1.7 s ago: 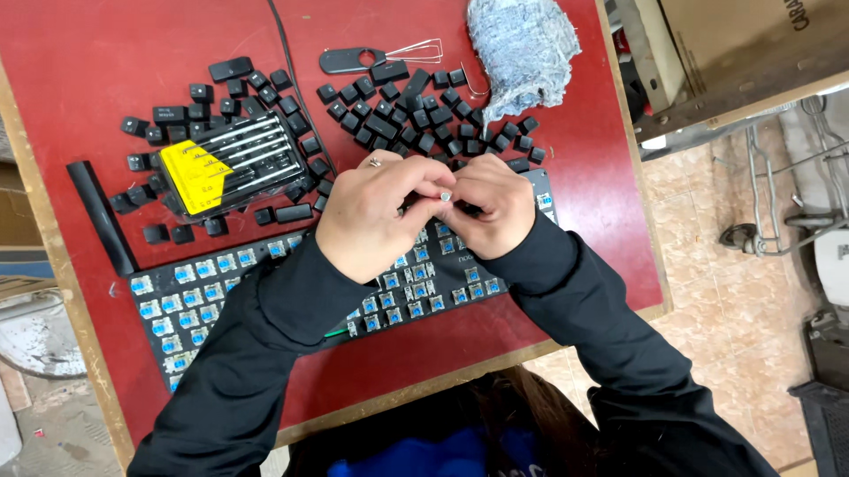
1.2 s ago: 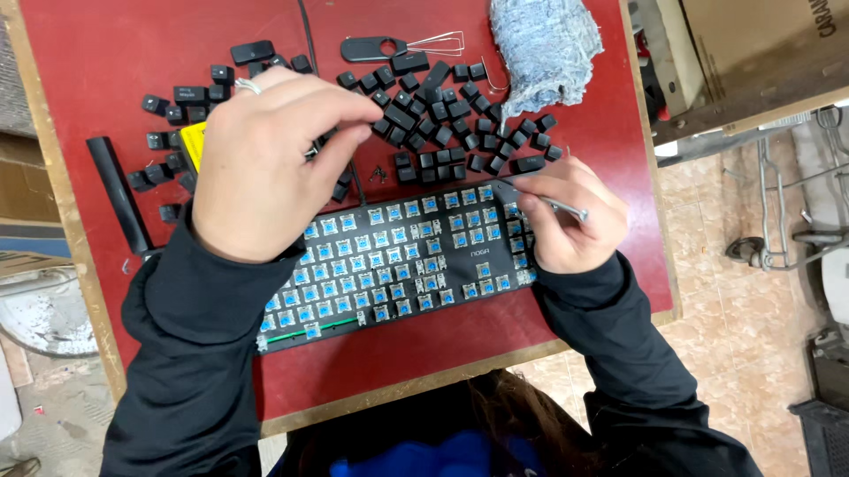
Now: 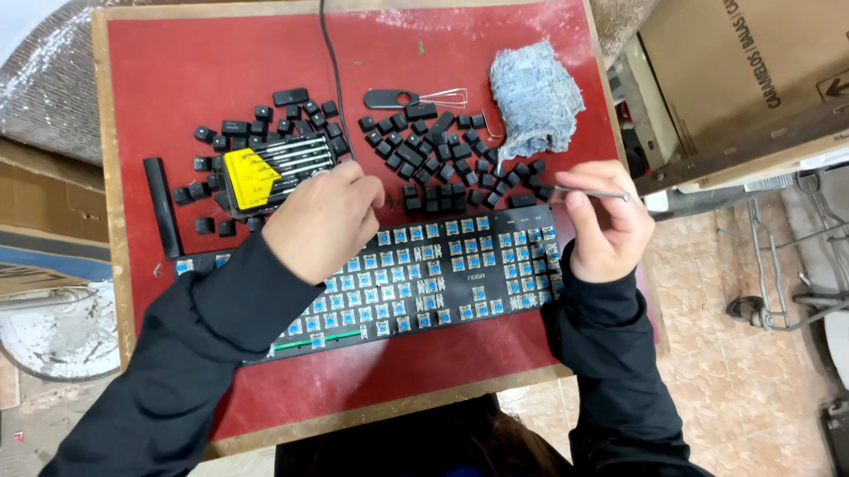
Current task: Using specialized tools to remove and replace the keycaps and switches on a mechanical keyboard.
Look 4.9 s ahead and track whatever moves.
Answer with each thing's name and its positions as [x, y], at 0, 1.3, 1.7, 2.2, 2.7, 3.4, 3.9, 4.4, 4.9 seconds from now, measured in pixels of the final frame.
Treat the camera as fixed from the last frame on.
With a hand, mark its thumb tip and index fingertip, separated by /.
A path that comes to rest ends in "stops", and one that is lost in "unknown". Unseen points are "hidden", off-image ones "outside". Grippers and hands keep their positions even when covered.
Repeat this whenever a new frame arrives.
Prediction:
silver precision screwdriver: [588, 192] [535, 194] [385, 237] [286, 219] [288, 221] [299, 222] [275, 227] stops
left hand: [365, 204]/[365, 205] [303, 234]/[314, 228] [290, 235]/[292, 223] [266, 222]/[256, 205] [284, 226]/[270, 210] [293, 229]/[271, 214] [289, 246]/[243, 224] [278, 230]/[241, 220] [277, 234]/[244, 228]
right hand: [567, 183]/[554, 174] [528, 192]/[521, 183] [369, 234]/[363, 224] [289, 225]/[285, 225] [272, 229]/[283, 239] [297, 226]/[316, 229] [285, 231]/[311, 244] [273, 225]/[293, 239] [261, 237]/[288, 244]

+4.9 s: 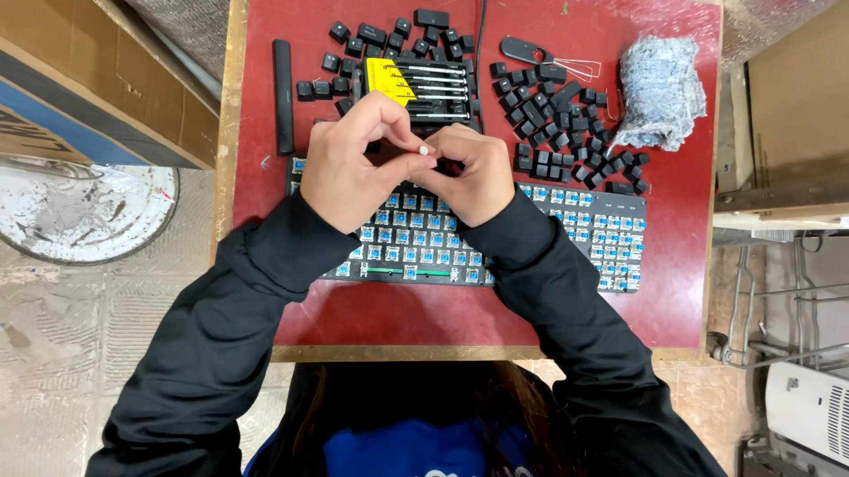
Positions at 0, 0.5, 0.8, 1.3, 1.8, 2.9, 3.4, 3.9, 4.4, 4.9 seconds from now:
silver precision screwdriver: [423, 151] [424, 147] [418, 152] [426, 155] [426, 156] [552, 251] [546, 267] stops
left hand: [431, 154]/[410, 139] [433, 155]/[422, 143] [425, 156]/[408, 140] [431, 158]/[433, 135] [428, 157]/[405, 175] [459, 158]/[459, 164] [493, 151]/[498, 158] [505, 147]/[509, 155] [509, 146]/[505, 151] [504, 142]/[507, 148]
right hand: [403, 154]/[425, 168] [406, 156]/[415, 157] [410, 153]/[412, 162] [409, 158]/[415, 169] [414, 152]/[414, 164] [547, 239]/[531, 236] [544, 252]/[522, 251] [549, 258]/[521, 257] stops

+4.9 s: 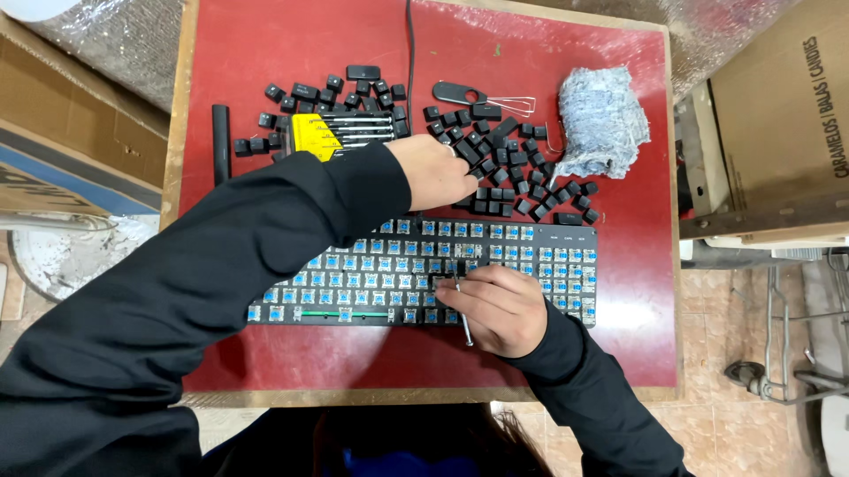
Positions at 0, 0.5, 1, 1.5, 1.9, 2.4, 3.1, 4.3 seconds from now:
silver precision screwdriver: [463, 310] [469, 302] [483, 273] [486, 267] [486, 268] [482, 274] [230, 186] [229, 195]
left hand: [446, 181]/[450, 186] [337, 176]/[348, 191] [241, 210]/[252, 209] [245, 202]/[261, 212] [233, 206]/[242, 222] [239, 217]/[248, 219] [223, 225]/[217, 186] [210, 216]/[216, 192]
right hand: [460, 294]/[440, 299] [474, 297]/[451, 288] [476, 257]/[465, 259] [479, 249]/[473, 250] [479, 250]/[471, 253] [474, 255]/[467, 256] [234, 204]/[214, 178] [227, 201]/[213, 198]

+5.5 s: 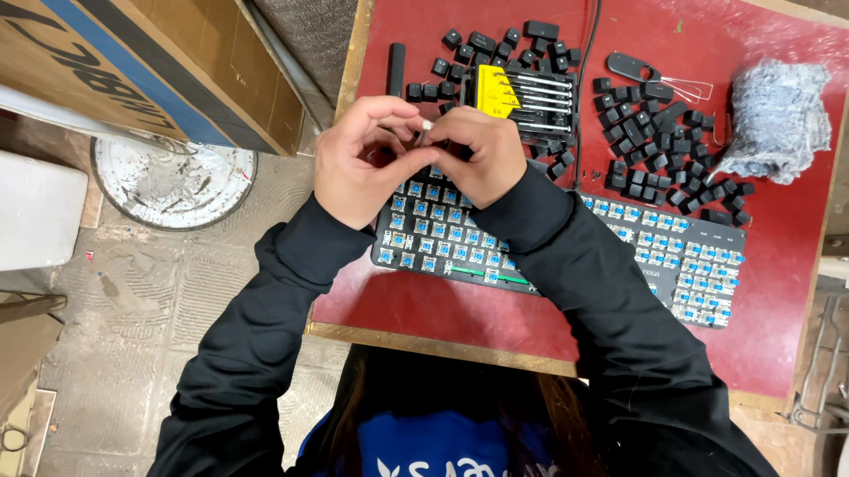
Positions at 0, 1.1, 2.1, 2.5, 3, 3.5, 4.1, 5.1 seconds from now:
silver precision screwdriver: [422, 134] [432, 137] [424, 144] [423, 144] [424, 144] [447, 132] [599, 293] [640, 312]
left hand: [440, 148]/[417, 111] [427, 142]/[408, 145] [437, 142]/[412, 137] [440, 145]/[425, 140] [434, 137]/[421, 149] [458, 154]/[439, 134] [547, 154]/[543, 156] [582, 165]/[607, 165]
right hand: [416, 146]/[421, 144] [417, 149]/[424, 98] [419, 154]/[423, 112] [413, 159]/[422, 114] [422, 151]/[424, 110] [435, 152]/[439, 115] [600, 280]/[594, 283] [649, 293]/[629, 299]

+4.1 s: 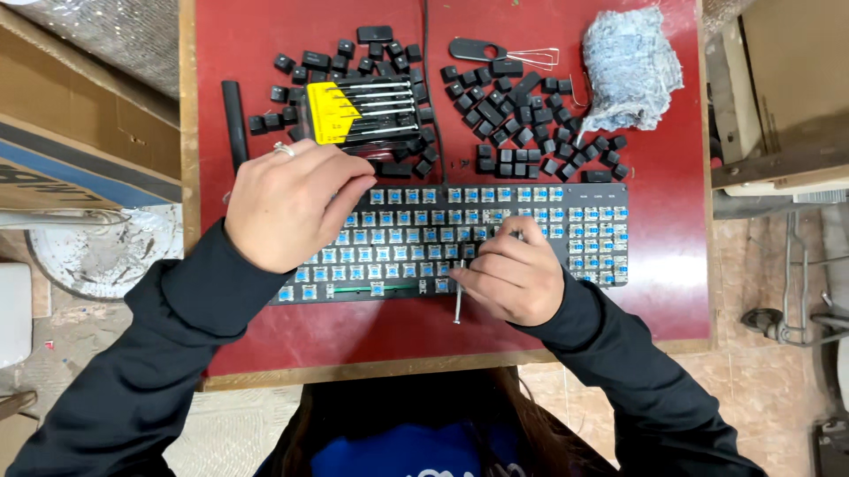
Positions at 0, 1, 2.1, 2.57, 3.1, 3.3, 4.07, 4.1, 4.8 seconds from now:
silver precision screwdriver: [460, 288] [492, 300] [463, 296] [463, 292] [463, 292] [462, 293] [404, 276] [383, 266] [256, 229]
left hand: [362, 165]/[362, 167] [453, 156]/[475, 151] [265, 224]/[259, 239] [277, 223]/[275, 229] [269, 229]/[280, 231] [273, 230]/[280, 241] [243, 225]/[242, 226] [240, 225]/[238, 226] [228, 233]/[220, 223]
right hand: [456, 275]/[458, 278] [492, 280]/[484, 288] [452, 286]/[456, 287] [452, 278]/[458, 281] [453, 277]/[457, 282] [453, 279]/[457, 281] [371, 274]/[360, 274] [355, 269]/[342, 270] [255, 236]/[247, 241]

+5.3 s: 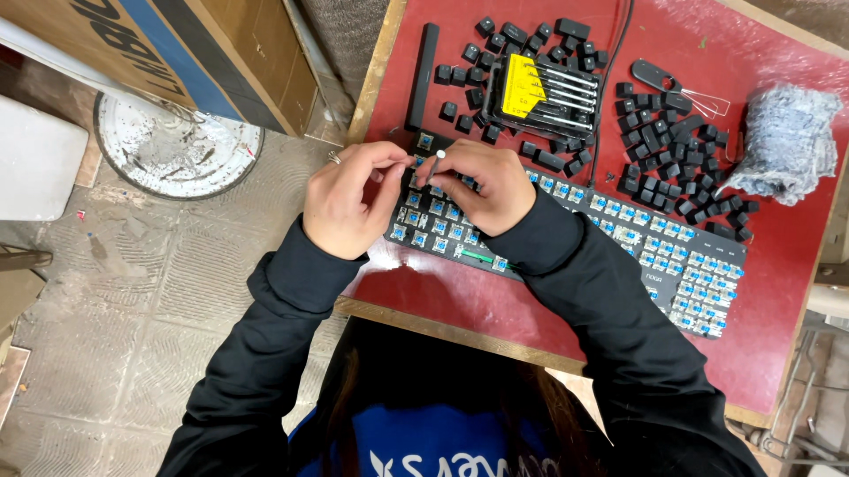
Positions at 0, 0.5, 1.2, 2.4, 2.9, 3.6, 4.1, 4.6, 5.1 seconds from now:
silver precision screwdriver: [432, 168] [434, 168] [430, 169] [440, 179] [431, 176] [432, 181] [439, 179] [555, 313] [638, 350]
left hand: [400, 161]/[405, 157] [443, 169]/[425, 151] [427, 169]/[410, 166] [439, 181]/[408, 202] [437, 177]/[402, 190] [442, 179]/[398, 205] [448, 182]/[401, 220] [515, 189]/[499, 196] [638, 162]/[639, 166]
right hand: [427, 173]/[418, 176] [427, 176]/[428, 178] [427, 184]/[426, 140] [422, 186]/[428, 121] [423, 184]/[427, 126] [426, 186]/[427, 132] [428, 184]/[429, 131] [551, 293]/[537, 295] [620, 327]/[596, 321]

